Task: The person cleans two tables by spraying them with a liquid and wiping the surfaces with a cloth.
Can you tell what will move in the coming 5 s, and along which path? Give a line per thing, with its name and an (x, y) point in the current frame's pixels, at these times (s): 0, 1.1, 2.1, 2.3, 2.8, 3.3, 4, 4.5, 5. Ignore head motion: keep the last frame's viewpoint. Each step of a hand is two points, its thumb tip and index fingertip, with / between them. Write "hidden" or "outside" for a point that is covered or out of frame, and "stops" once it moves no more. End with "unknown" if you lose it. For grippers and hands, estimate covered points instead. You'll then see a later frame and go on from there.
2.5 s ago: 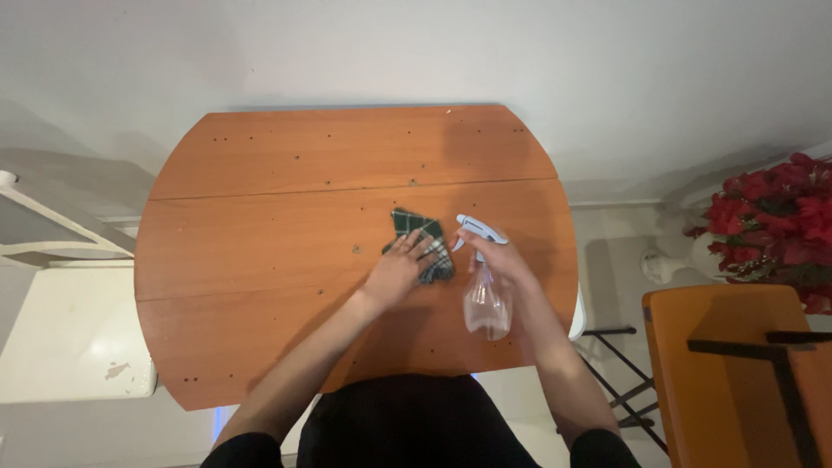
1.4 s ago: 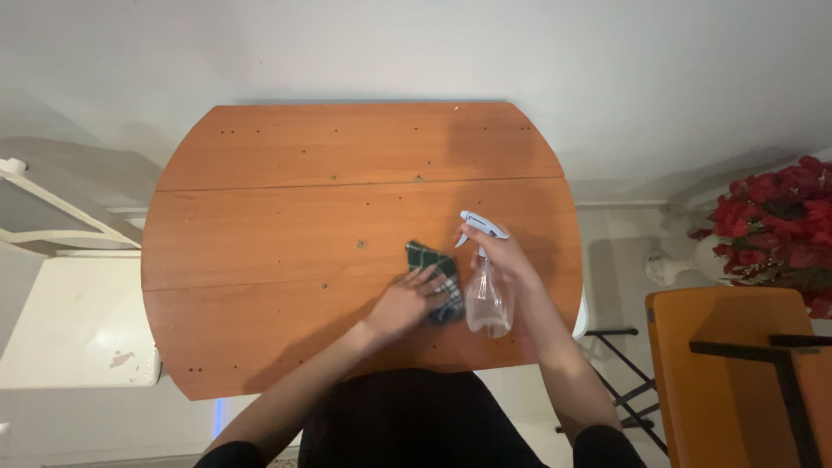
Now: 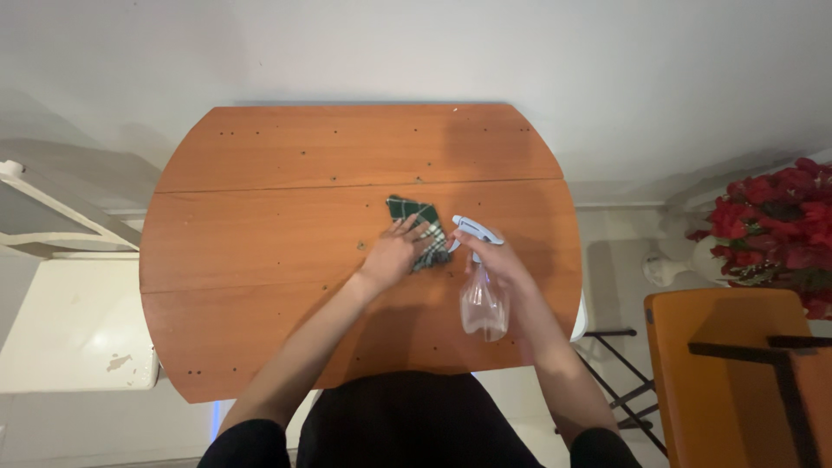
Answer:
green plaid cloth: (419, 231) (422, 306) (397, 224) (392, 207) (389, 227) (372, 264) (355, 268) (355, 272) (367, 260)
left hand: (413, 258)/(432, 238) (416, 342)/(435, 323) (390, 252)/(410, 233) (389, 239)/(407, 215) (387, 256)/(406, 235) (375, 288)/(378, 284) (362, 287)/(329, 254) (352, 279)/(338, 264) (363, 262)/(354, 250)
right hand: (456, 233)/(450, 239) (445, 222)/(442, 231) (441, 228)/(437, 238) (442, 231)/(438, 238) (440, 233)/(436, 239) (438, 237)/(433, 231) (443, 239)/(439, 240) (453, 240)/(449, 235) (461, 237)/(456, 243)

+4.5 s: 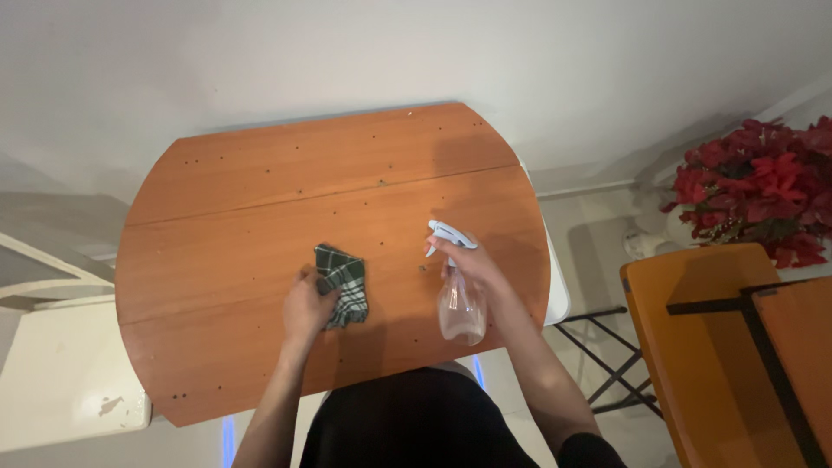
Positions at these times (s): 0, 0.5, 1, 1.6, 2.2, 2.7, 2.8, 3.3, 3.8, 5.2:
green plaid cloth: (342, 283) (352, 270) (386, 215) (467, 166) (545, 185) (615, 230) (629, 240) (708, 303) (793, 370) outside
clear spray bottle with pale blue trigger: (460, 289) (464, 286) (481, 265) (546, 238) (611, 269) (676, 332) (687, 344) (774, 427) outside outside
left hand: (339, 290)/(324, 278) (348, 272)/(338, 262) (382, 218)/(371, 209) (464, 165)/(454, 153) (542, 183)/(534, 166) (615, 227)/(607, 216) (629, 237)/(624, 225) (709, 299)/(701, 284) (796, 367)/(790, 351) outside
right hand: (432, 239)/(428, 235) (439, 235)/(436, 242) (467, 208)/(462, 207) (550, 173)/(546, 164) (630, 205)/(614, 210) (709, 270)/(693, 271) (724, 285)/(710, 285) (827, 370)/(807, 367) outside outside

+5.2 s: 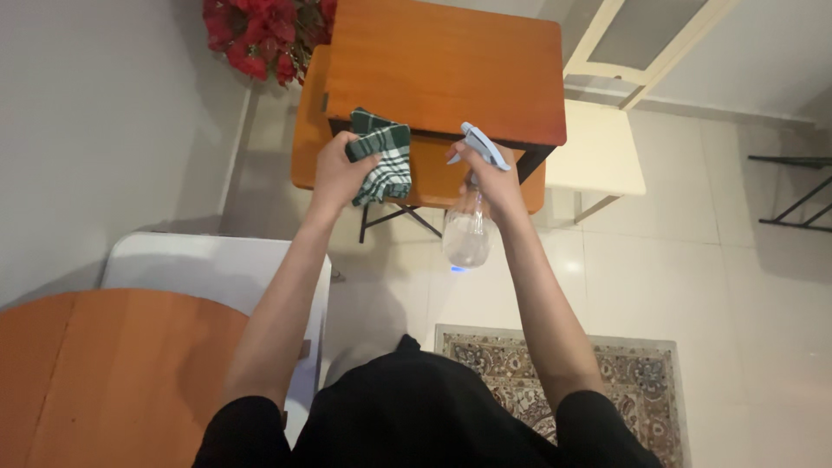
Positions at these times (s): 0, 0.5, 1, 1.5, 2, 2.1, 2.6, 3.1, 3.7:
green plaid cloth: (380, 157) (399, 139) (417, 120) (426, 94) (434, 78) (437, 77) (443, 68) (450, 58) (458, 52)
clear spray bottle with pale blue trigger: (468, 207) (485, 188) (501, 167) (515, 144) (526, 125) (529, 120) (540, 83) (551, 47) (551, 38)
left hand: (377, 155)/(365, 150) (397, 139)/(384, 133) (412, 121)/(399, 115) (422, 93)/(411, 85) (431, 76)/(421, 68) (434, 76)/(423, 67) (440, 68)/(428, 61) (447, 57)/(436, 50) (455, 53)/(446, 47)
right hand: (459, 144)/(455, 139) (475, 127)/(473, 124) (494, 105)/(489, 106) (508, 84)/(504, 87) (515, 68)/(512, 73) (520, 61)/(516, 65) (539, 21)/(533, 19) outside outside

